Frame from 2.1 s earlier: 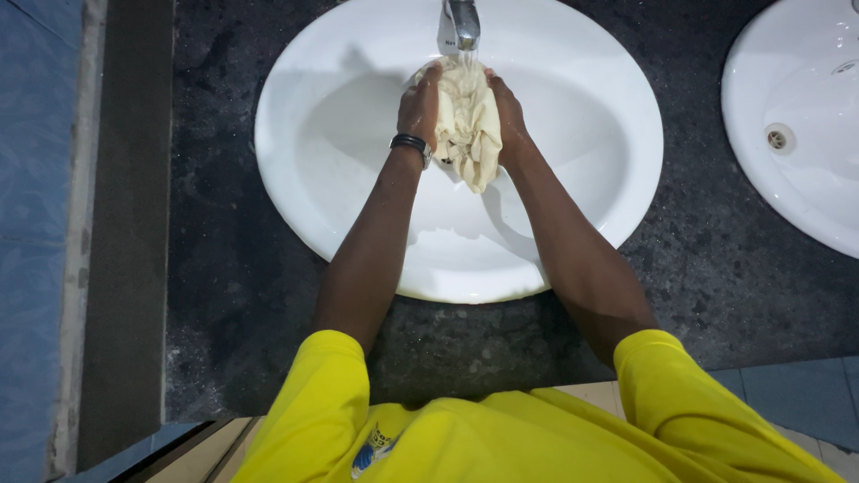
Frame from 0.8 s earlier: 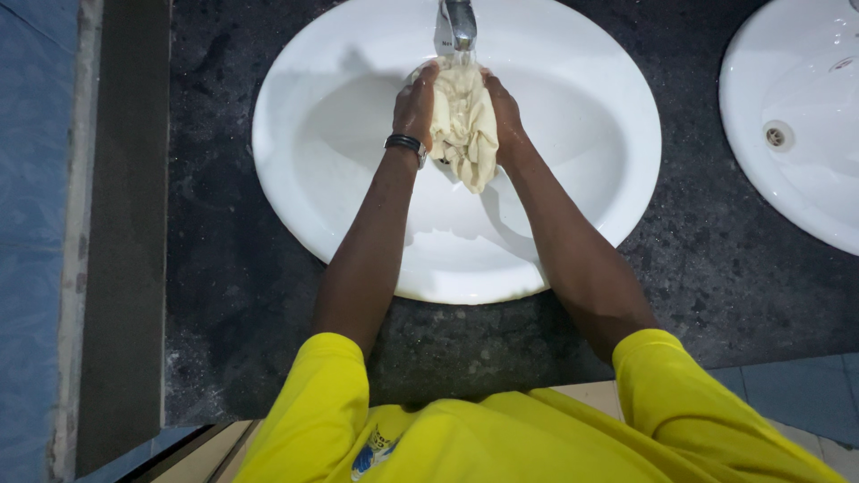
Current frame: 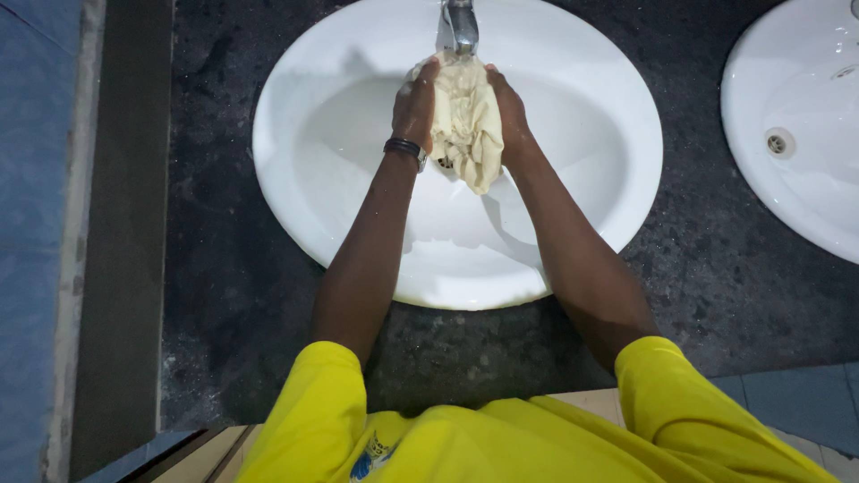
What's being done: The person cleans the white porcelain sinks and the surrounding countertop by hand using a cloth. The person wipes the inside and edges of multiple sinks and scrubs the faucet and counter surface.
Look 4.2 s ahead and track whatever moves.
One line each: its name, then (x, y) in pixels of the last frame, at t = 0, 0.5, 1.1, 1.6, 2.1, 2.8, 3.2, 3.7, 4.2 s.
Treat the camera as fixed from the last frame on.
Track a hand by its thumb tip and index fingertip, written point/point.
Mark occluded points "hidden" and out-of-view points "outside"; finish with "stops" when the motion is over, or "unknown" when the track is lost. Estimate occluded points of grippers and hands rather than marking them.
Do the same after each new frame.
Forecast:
cream cleaning cloth: (467, 123) (471, 118) (469, 122) (467, 123) (469, 116) (454, 140) (451, 167) stops
left hand: (433, 61)/(441, 63) (433, 55)/(442, 56) (439, 65)/(436, 74) (444, 68)/(431, 75) (435, 66)/(417, 74) (441, 85)/(450, 66) (456, 144)/(445, 117) (443, 128)/(442, 135) (441, 126)/(437, 130)
right hand: (492, 70)/(466, 73) (500, 63)/(472, 69) (495, 69)/(470, 78) (491, 72)/(467, 79) (519, 72)/(514, 89) (513, 76)/(509, 48) (450, 117)/(474, 97) (448, 118)/(474, 92) (447, 116)/(457, 115)

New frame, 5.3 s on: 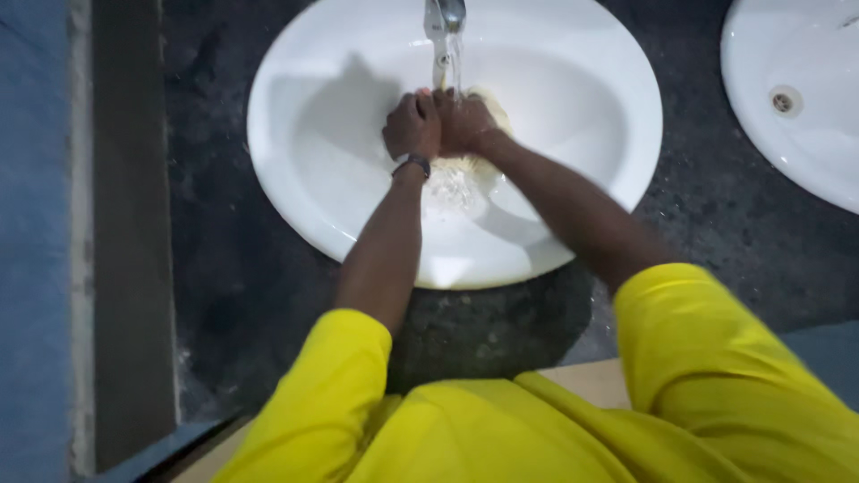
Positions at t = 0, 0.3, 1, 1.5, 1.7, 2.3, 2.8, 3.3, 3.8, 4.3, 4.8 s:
cream cleaning cloth: (463, 134) (478, 149) (447, 196) (454, 186) (443, 127) (452, 120) (463, 145) (457, 131) (460, 151) (461, 147) (333, 163)
left hand: (423, 95)/(423, 108) (430, 142)/(423, 126) (454, 168)/(441, 171) (443, 146)/(428, 149) (446, 151)/(417, 98) (444, 116)/(436, 92) (461, 143)/(432, 105) (467, 145)/(437, 89) (454, 131)/(442, 124) (440, 134)/(426, 135) (272, 66)/(297, 57)
right hand: (425, 150)/(428, 102) (483, 204)/(461, 133) (440, 213)/(444, 178) (463, 208)/(465, 148) (456, 149)/(468, 91) (455, 141)/(472, 82) (457, 131)/(460, 92) outside (483, 68)/(495, 27) (441, 179)/(445, 120) (340, 208)/(350, 135)

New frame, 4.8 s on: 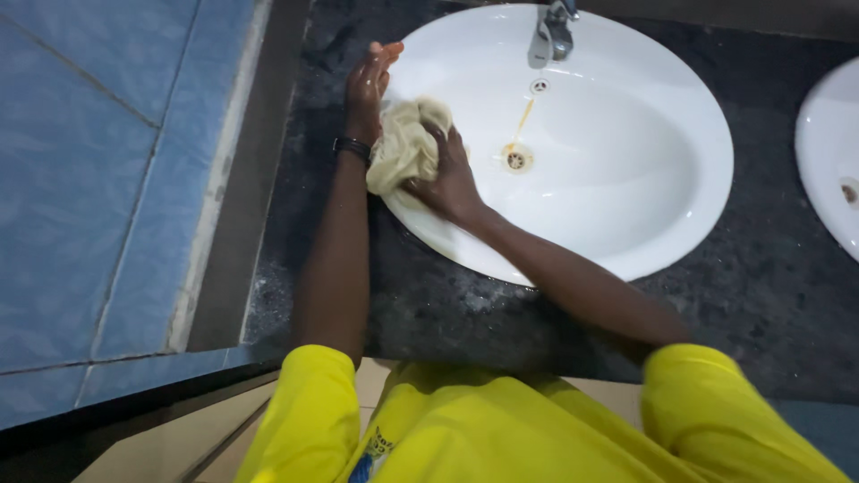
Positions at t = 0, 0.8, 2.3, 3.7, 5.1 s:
cream cleaning cloth: (405, 145) (418, 91) (572, 112) (574, 129) (532, 164)
left hand: (371, 51)/(394, 46) (416, 87)/(411, 35) (562, 134)/(546, 51) (571, 133)/(573, 71) (558, 161)/(555, 156)
right hand: (403, 188)/(426, 122) (413, 120)/(425, 72) (639, 15)/(625, 14) (588, 109)/(606, 76) (535, 97)/(537, 93)

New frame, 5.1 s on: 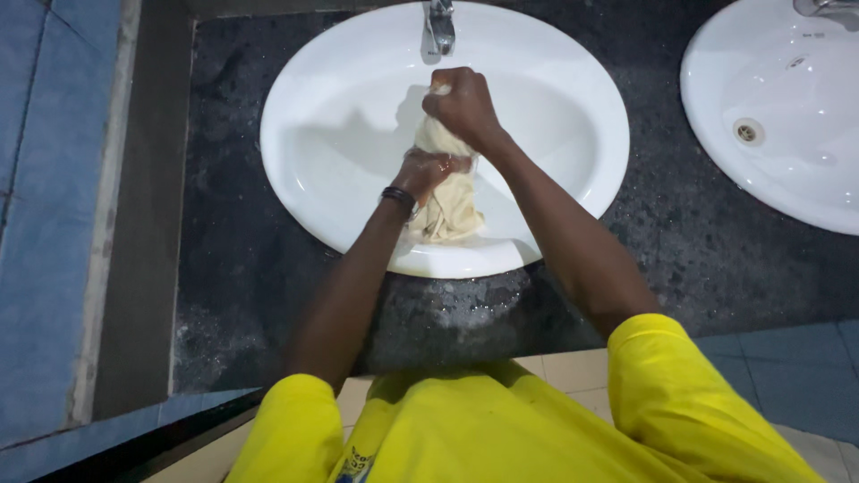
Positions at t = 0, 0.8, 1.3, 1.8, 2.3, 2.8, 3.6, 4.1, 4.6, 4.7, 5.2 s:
cream cleaning cloth: (444, 168) (415, 125) (429, 112) (383, 97) (404, 93) (394, 96) (420, 89) (397, 96) (418, 91) (424, 98) (453, 82)
left hand: (468, 162)/(467, 157) (426, 117)/(407, 104) (431, 117)/(450, 99) (382, 64)/(375, 54) (424, 131)/(426, 104) (414, 109)/(418, 87) (437, 114)/(457, 119) (406, 84)/(414, 87) (445, 109)/(450, 102) (444, 123)/(460, 124) (476, 75)/(477, 77)
right hand: (434, 103)/(436, 98) (466, 119)/(490, 85) (447, 139)/(445, 122) (460, 144)/(488, 118) (461, 106)/(459, 93) (461, 137)/(465, 84) (444, 137)/(429, 127) (437, 159)/(459, 110) (435, 158)/(435, 158) (434, 169)/(433, 165) (480, 157)/(501, 81)

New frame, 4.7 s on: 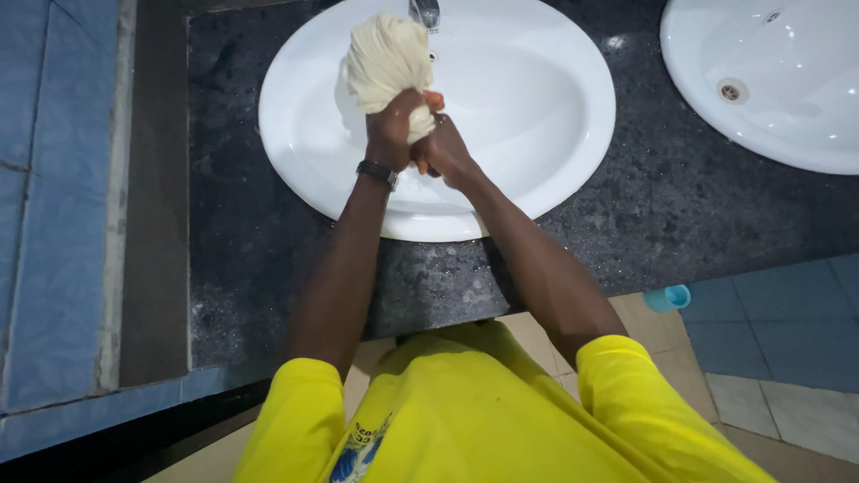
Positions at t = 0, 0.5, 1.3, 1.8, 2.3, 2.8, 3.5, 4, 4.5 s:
cream cleaning cloth: (393, 74) (420, 55) outside (740, 68) outside (755, 59) (674, 17) outside outside
left hand: (415, 99)/(431, 99) (442, 45)/(445, 48) outside outside outside outside outside (667, 12)/outside outside
right hand: (410, 148)/(409, 144) (454, 132)/(469, 51) outside (748, 104)/(784, 44) (713, 7)/outside (755, 88)/(770, 20) (653, 53)/outside outside outside

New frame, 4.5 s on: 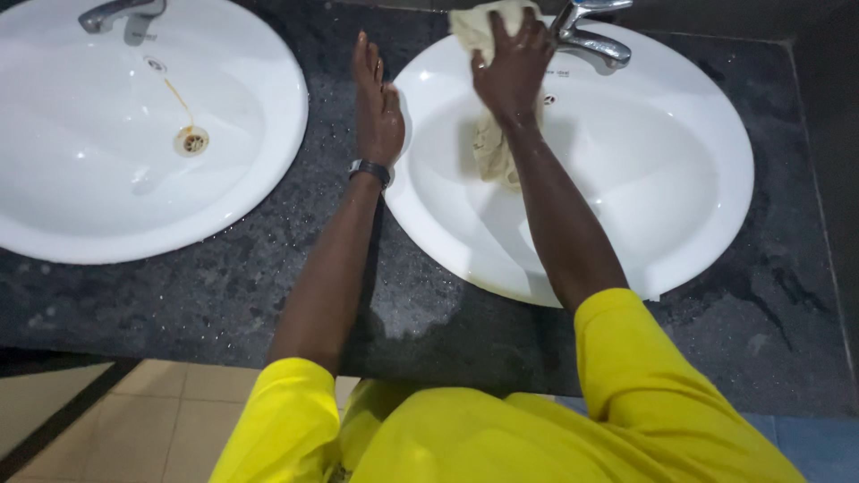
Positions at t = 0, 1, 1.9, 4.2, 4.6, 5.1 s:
cream cleaning cloth: (497, 83) (526, 198) (433, 188) (707, 169) (696, 227) (538, 272)
left hand: (385, 86)/(361, 32) (408, 106)/(419, 71) (415, 91)/(414, 79) (458, 167)/(468, 159) (450, 260)/(451, 249) (422, 216)/(416, 223)
right hand: (477, 56)/(495, 11) (499, 202)/(511, 147) (405, 178)/(417, 133) (653, 153)/(682, 136) (645, 227)/(662, 176) (495, 276)/(494, 222)

